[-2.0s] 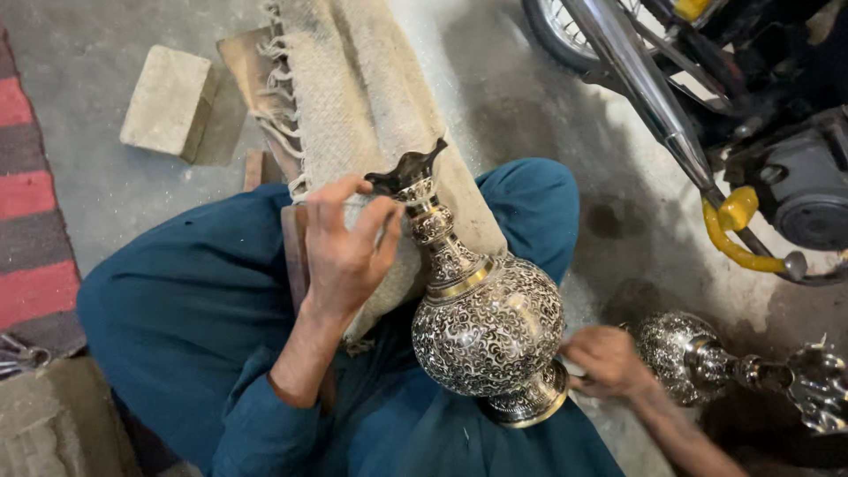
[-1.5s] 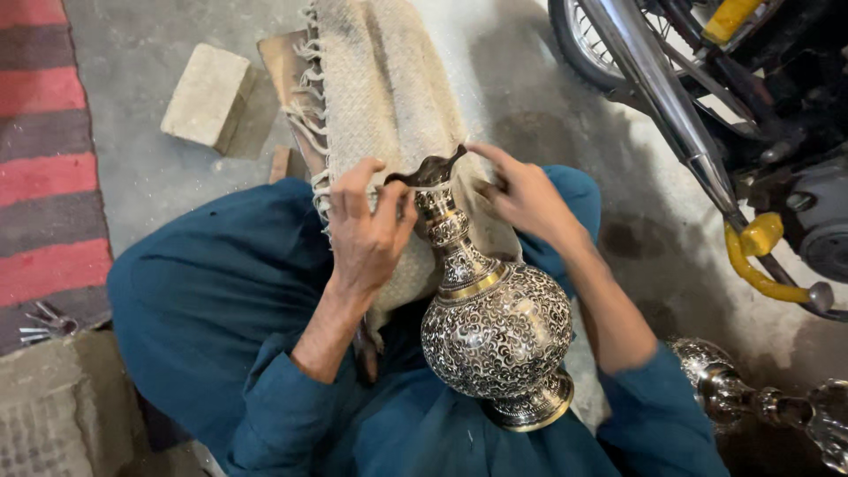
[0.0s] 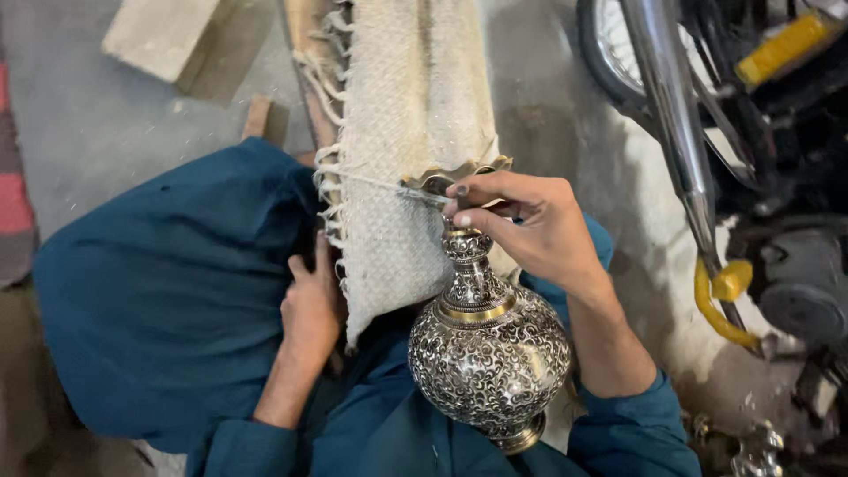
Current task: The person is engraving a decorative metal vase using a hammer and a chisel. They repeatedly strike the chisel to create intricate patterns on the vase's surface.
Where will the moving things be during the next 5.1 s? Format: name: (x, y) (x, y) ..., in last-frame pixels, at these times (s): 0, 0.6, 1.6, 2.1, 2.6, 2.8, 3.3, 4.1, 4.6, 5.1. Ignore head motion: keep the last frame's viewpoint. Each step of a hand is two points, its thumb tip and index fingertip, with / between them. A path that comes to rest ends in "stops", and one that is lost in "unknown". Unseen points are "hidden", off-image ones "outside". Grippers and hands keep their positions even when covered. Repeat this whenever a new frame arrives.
dark wooden mallet stick: (331, 311) (271, 294) (338, 253) (341, 248) (344, 231) (340, 229) (326, 219) (321, 219) (327, 218) (319, 224)
small metal chisel: (460, 195) (453, 205) (434, 204) (432, 204) (430, 202) (432, 207) (429, 205) (431, 206) stops
left hand: (335, 289)/(318, 234) (300, 314)/(279, 276) (345, 292)/(314, 230) (326, 294)/(313, 207) (329, 275)/(315, 186) (324, 269)/(326, 186) (317, 250)/(316, 176) (329, 259)/(313, 176) (316, 249)/(313, 188) (320, 251)/(316, 174)
right hand: (463, 220)/(455, 192) (452, 221)/(445, 195) (441, 223)/(434, 189) (441, 224)/(437, 193) (442, 225)/(433, 192) (440, 224)/(435, 191) (438, 229)/(431, 200) (444, 227)/(436, 198) (439, 227)/(437, 197) (448, 226)/(439, 198)

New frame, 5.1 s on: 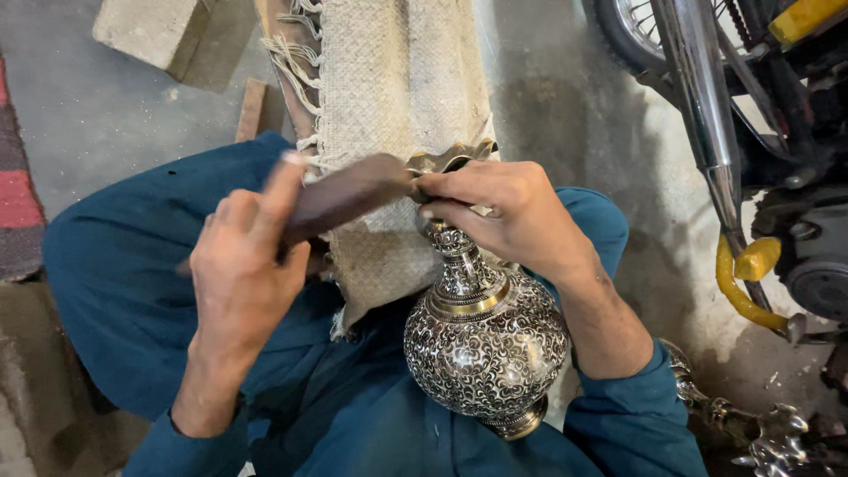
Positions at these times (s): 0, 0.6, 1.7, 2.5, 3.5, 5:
engraved metal vase: (477, 318) (477, 318) (477, 318) (477, 318) (477, 314) (417, 341)
dark wooden mallet stick: (315, 209) (264, 192) (275, 224) (82, 365) hidden hidden
small metal chisel: (419, 192) (419, 192) (550, 155) (509, 190) (557, 274) (440, 227)
left hand: (303, 239)/(290, 159) (296, 232)/(246, 145) (304, 274)/(274, 211) (131, 357)/(74, 357) (182, 317)/(167, 295) (221, 392)/(210, 366)
right hand: (433, 210)/(420, 180) (432, 212)/(422, 180) (547, 163)/(548, 144) (510, 194)/(507, 187) (559, 282)/(549, 290) (442, 236)/(439, 215)

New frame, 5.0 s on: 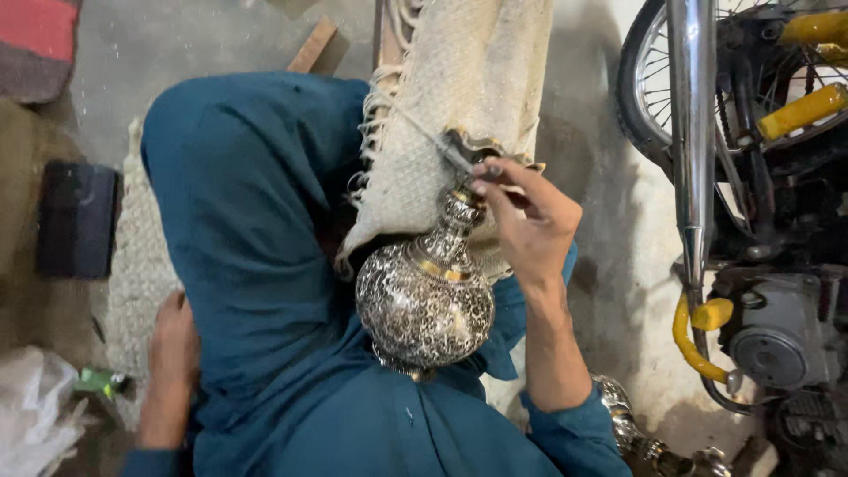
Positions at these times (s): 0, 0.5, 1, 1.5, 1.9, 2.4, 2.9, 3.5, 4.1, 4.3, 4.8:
dark wooden mallet stick: hidden (118, 236) (307, 224) (348, 191) (357, 166) (376, 149) (364, 161) (376, 136) (388, 136) (345, 160) (355, 147)
left hand: (198, 296)/(195, 268) (150, 296)/(134, 283) (300, 259)/(279, 195) (330, 234)/(342, 151) (340, 204)/(365, 112) (347, 172)/(387, 98) (349, 175)/(393, 103) (338, 153)/(390, 95) (352, 185)/(374, 87) (343, 161)/(401, 113) (339, 160)/(388, 92)

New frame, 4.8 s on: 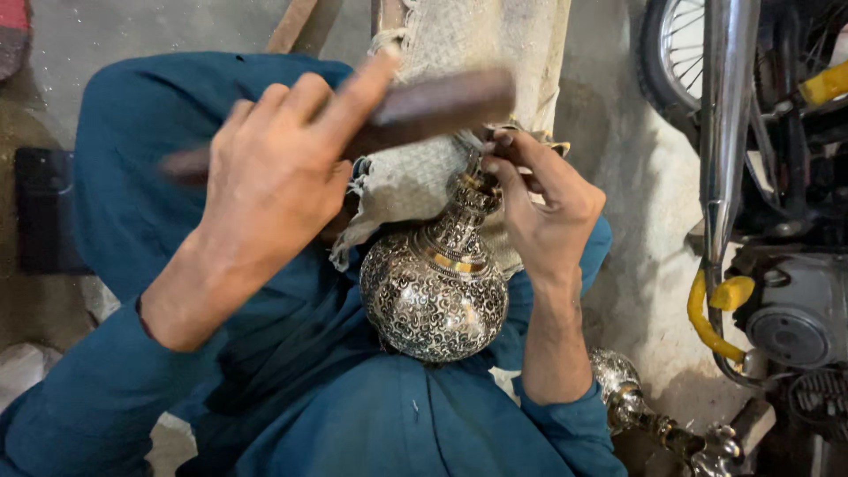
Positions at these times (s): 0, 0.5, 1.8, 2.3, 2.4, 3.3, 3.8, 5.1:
dark wooden mallet stick: (358, 125) (357, 137) (401, 142) (430, 135) (443, 119) (454, 155) (450, 143) (443, 201)
small metal chisel: (498, 147) (490, 159) (495, 168) (501, 158) (500, 158) (498, 164) (498, 168) (520, 167)
left hand: (341, 141)/(398, 59) (339, 138)/(407, 70) (356, 151)/(432, 89) (354, 162)/(434, 88) (357, 161)/(439, 99) (386, 150)/(468, 102) (372, 151)/(458, 75) (389, 234)/(411, 166)
right hand: (502, 159)/(512, 128) (495, 162)/(510, 131) (497, 170)/(511, 141) (501, 166)/(513, 143) (498, 169)/(513, 147) (498, 173)/(514, 152) (501, 181)/(517, 161) (496, 179)/(528, 153)

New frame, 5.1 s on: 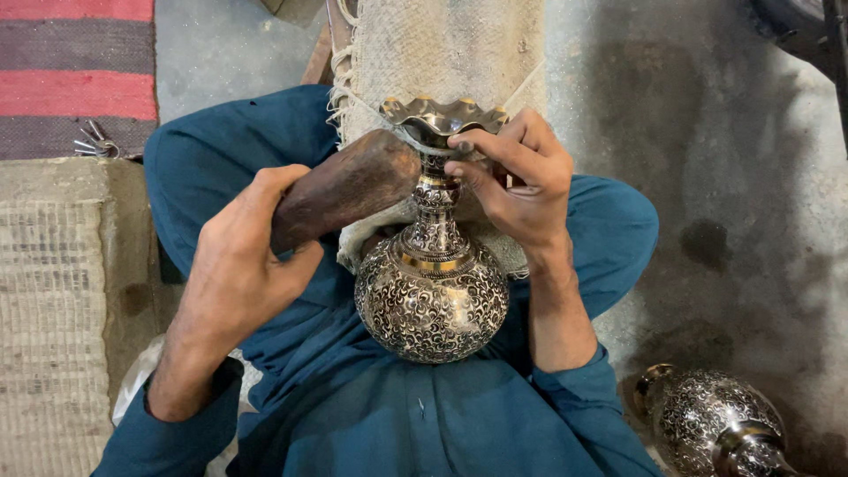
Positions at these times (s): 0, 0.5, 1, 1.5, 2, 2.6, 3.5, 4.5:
dark wooden mallet stick: (325, 199) (302, 180) (348, 296) (338, 322) (327, 348) stops
small metal chisel: (462, 151) (503, 150) (455, 257) (376, 301) (382, 338) (375, 347) (351, 322) (466, 285)
left hand: (313, 236)/(303, 170) (294, 232)/(274, 159) (341, 334)/(331, 300) (332, 352)/(338, 318) (357, 369)/(357, 357) (132, 292)/(156, 296) (166, 310)/(152, 315) (402, 326)/(431, 320)
right hand: (444, 168)/(461, 134) (488, 152)/(499, 128) (442, 274)/(448, 244) (364, 313)/(368, 297) (402, 328)/(390, 324) (372, 365)/(370, 336) (345, 335)/(335, 310) (469, 280)/(445, 288)

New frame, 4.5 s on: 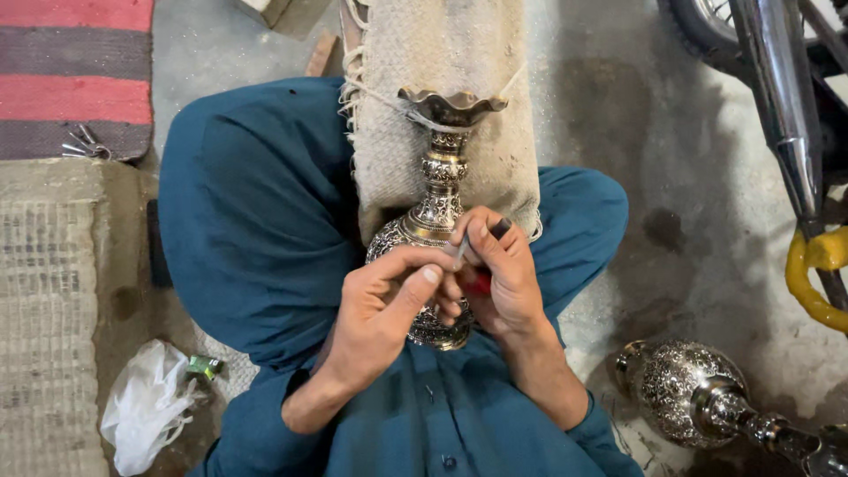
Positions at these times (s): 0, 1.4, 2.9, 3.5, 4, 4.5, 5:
dark wooden mallet stick: (338, 331) (338, 331) (338, 331) (352, 292) (280, 223) (452, 159) (313, 168)
small metal chisel: (482, 238) (501, 242) (510, 223) (539, 117) (516, 123) (501, 128) (484, 133)
left hand: (431, 273)/(455, 268) (461, 268)/(473, 268) (471, 261)/(481, 264) (360, 319)/(346, 281) (335, 284)/(316, 238) (396, 169)/(452, 113) (351, 225)/(318, 187)
right hand: (486, 231)/(463, 245) (504, 235)/(481, 223) (504, 231)/(478, 230) (532, 127)/(537, 108) (509, 134)/(513, 115) (501, 154)/(498, 144) (477, 146)/(473, 119)

